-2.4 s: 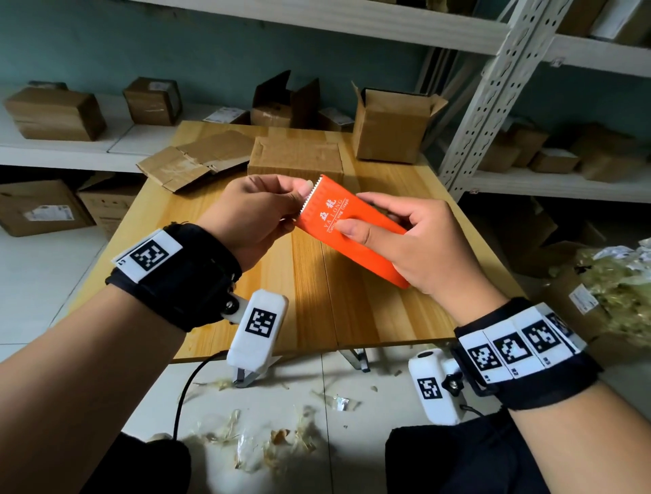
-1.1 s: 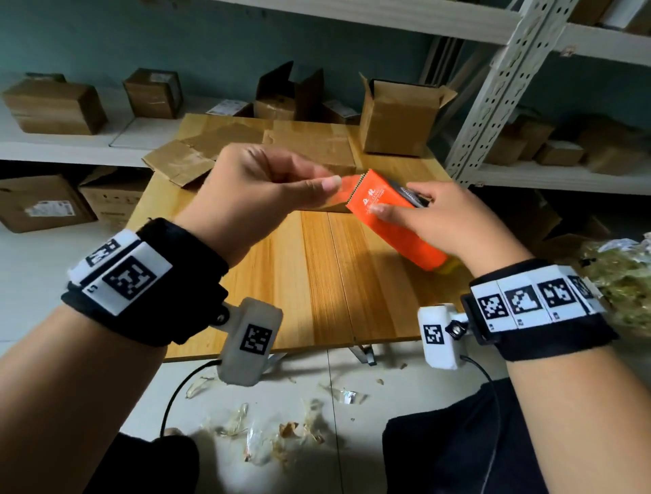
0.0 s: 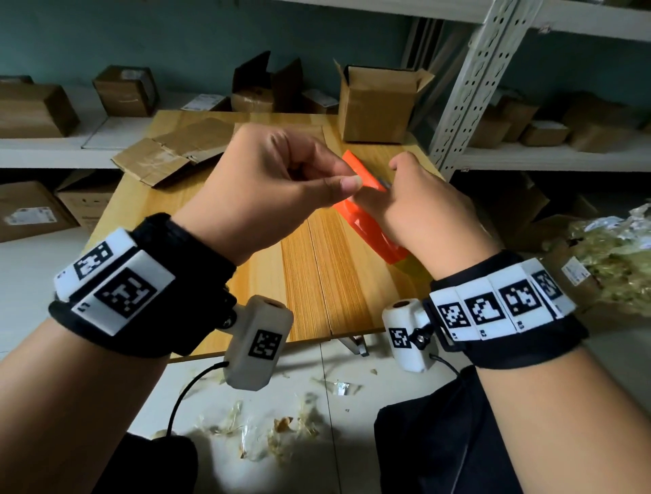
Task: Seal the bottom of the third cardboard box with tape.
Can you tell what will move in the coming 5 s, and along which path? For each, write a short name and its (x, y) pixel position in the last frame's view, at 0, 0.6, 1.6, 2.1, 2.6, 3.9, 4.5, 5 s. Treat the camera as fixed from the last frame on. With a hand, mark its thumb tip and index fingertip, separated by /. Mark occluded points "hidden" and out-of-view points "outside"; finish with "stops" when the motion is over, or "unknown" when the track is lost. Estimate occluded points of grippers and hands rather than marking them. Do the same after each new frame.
orange tape dispenser with tape roll: (374, 216) (370, 216) (429, 215) stops
small brown cardboard box: (300, 134) (300, 134) (300, 134) (300, 134) (300, 134) (300, 134) (300, 134) (261, 146)
strip of clear tape: hidden hidden (272, 174) (276, 175) (273, 177) (286, 172) (324, 168) (293, 162)
left hand: (357, 188)/(351, 185) (355, 205)/(352, 202) (265, 157)/(265, 156) (232, 145)/(237, 150) (224, 150)/(239, 138) (255, 121)/(238, 104) (252, 159)/(247, 142) (230, 158)/(231, 152)
right hand: (353, 181)/(393, 167) (360, 189)/(392, 192) (305, 174)/(289, 185) (312, 211)/(318, 200) (312, 203)/(312, 185) (313, 170)/(324, 178) (327, 146)/(336, 155) (308, 143)/(313, 153)

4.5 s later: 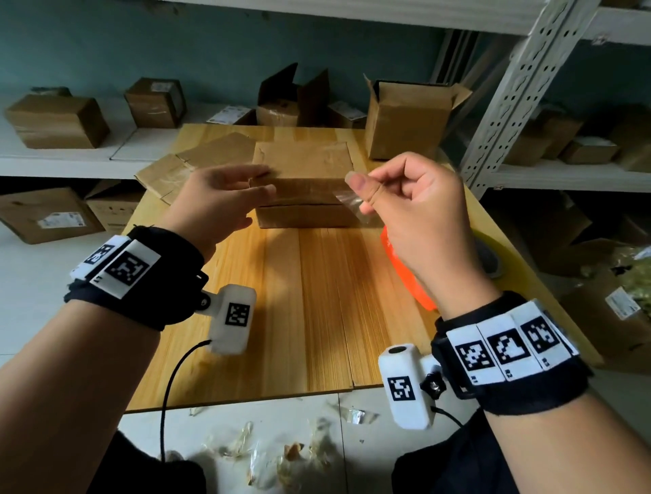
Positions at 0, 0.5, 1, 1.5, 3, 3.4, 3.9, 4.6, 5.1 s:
small brown cardboard box: (305, 184) (290, 197) (261, 200) (264, 194) (342, 225) (352, 222) (326, 217) (310, 222) (318, 220)
strip of clear tape: (352, 201) (319, 192) (347, 207) (338, 199) (349, 201) (361, 196) (337, 190) (314, 163) (304, 221)
left hand: (275, 185)/(270, 165) (251, 185)/(253, 178) (211, 148)/(211, 157) (234, 146)/(223, 137) (309, 214)/(319, 173) (330, 241)/(326, 175) (336, 201)/(309, 193) (297, 199)/(306, 193) (315, 232)/(307, 190)
right hand: (357, 178)/(366, 186) (336, 172)/(341, 182) (347, 167)/(355, 178) (355, 197)/(329, 199) (368, 185)/(371, 198) (387, 177)/(388, 195) (349, 160)/(362, 170) (322, 157)/(332, 168) (309, 200)/(339, 214)

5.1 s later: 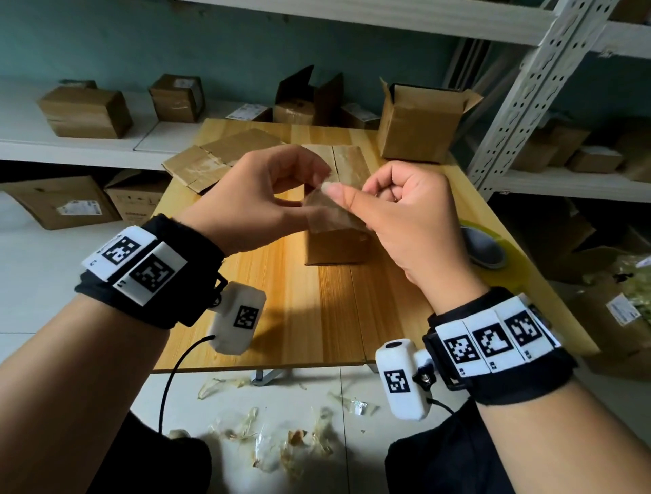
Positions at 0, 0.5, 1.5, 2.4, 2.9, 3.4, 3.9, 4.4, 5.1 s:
strip of clear tape: (328, 206) (333, 205) (353, 218) (344, 200) (345, 195) (344, 192) (334, 193) (339, 201) (340, 207)
left hand: (337, 215)/(330, 178) (329, 205)/(318, 186) (328, 208)/(315, 207) (303, 161)/(299, 179) (309, 167)/(298, 178) (303, 165)/(293, 176) (291, 166)/(286, 173) (292, 178)/(279, 182) (290, 187)/(271, 169)
right hand: (334, 186)/(359, 201) (334, 186)/(367, 208) (354, 190)/(383, 215) (368, 202)/(389, 202) (386, 189)/(393, 189) (396, 182)/(400, 157) (385, 185)/(393, 173) stops

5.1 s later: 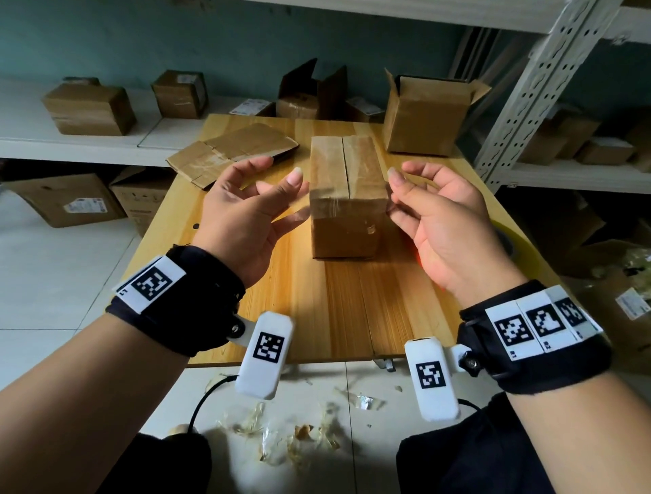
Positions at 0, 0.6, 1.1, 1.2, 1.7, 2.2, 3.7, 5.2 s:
strip of clear tape: (347, 201) (347, 204) (350, 205) (350, 206) (348, 209) (344, 205) (328, 204) (339, 213)
left hand: (296, 181)/(276, 163) (302, 184)/(284, 177) (320, 190)/(315, 207) (320, 189)/(315, 208) (313, 195)/(315, 214) (305, 214)/(304, 205) (292, 175)/(299, 211) (310, 212)/(304, 218)
right hand: (392, 179)/(400, 166) (391, 190)/(393, 181) (384, 199)/(380, 188) (384, 198)/(381, 196) (384, 208)/(384, 208) (382, 214)/(380, 207) (364, 189)/(362, 224) (378, 213)/(379, 218)

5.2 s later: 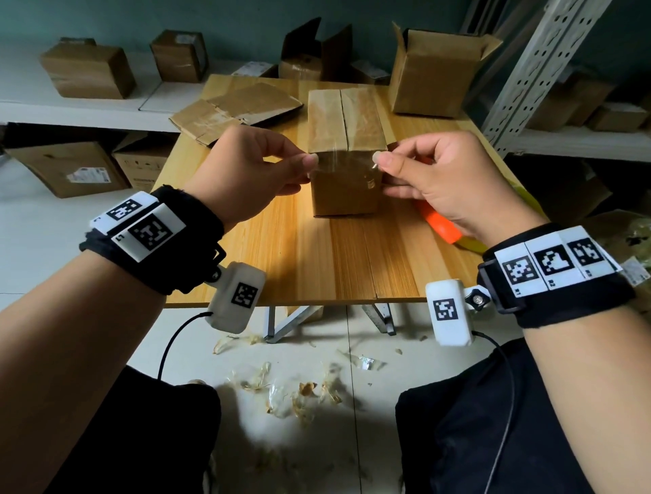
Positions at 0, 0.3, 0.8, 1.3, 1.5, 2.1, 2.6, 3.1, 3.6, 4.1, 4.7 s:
small brown cardboard box: (346, 154) (346, 154) (345, 152) (337, 148) (327, 152) (337, 124) (368, 110) (353, 163) (351, 176) (385, 178) (341, 161)
strip of clear tape: (345, 161) (346, 159) (348, 157) (347, 152) (349, 124) hidden hidden hidden hidden hidden hidden
left hand: (316, 156)/(310, 166) (317, 156)/(308, 164) (324, 163)/(306, 150) (333, 150)/(295, 96) (332, 127)/(294, 75) (380, 131)/(277, 58) (350, 90)/(316, 37) (366, 165)/(342, 69) (358, 154)/(340, 72) (391, 190)/(370, 72) (344, 128)/(337, 55)
right hand: (383, 160)/(384, 168) (381, 160)/(386, 171) (379, 161)/(375, 124) (365, 155)/(371, 134) (379, 125)/(376, 112) (377, 92)/(427, 77) (468, 68)/(440, 79) (437, 61)/(407, 85) (438, 56)/(372, 85) (489, 62)/(450, 134) (429, 84)/(397, 105)

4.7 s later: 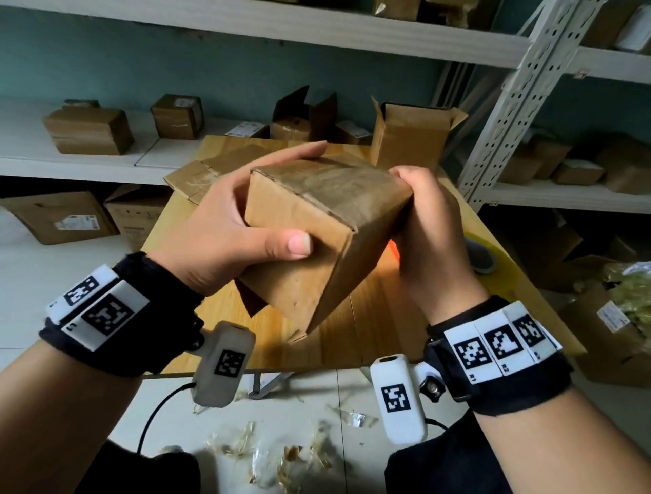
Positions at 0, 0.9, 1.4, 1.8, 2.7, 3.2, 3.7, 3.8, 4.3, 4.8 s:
orange tape dispenser with tape roll: (472, 257) (472, 257) (472, 257) (472, 257) (472, 257) (433, 257) (404, 249) (395, 256) (372, 265) (369, 265)
small brown cardboard box: (323, 236) (299, 224) (308, 220) (297, 209) (241, 202) stops
left hand: (321, 227)/(318, 145) (287, 208)/(294, 148) (269, 179)/(282, 195) (301, 219)/(257, 211) (315, 224)/(309, 250) (355, 229)/(345, 246) (330, 195)/(342, 214) (323, 204)/(339, 214) (309, 226)/(321, 224) (316, 224)/(320, 226)
right hand: (401, 166)/(375, 179) (345, 185)/(348, 175) (324, 201)/(356, 132) (317, 225)/(325, 167) (384, 215)/(393, 190) (404, 256)/(431, 228) (374, 231)/(379, 206) (369, 242)/(374, 207) (365, 250)/(357, 212) (358, 255)/(361, 214)

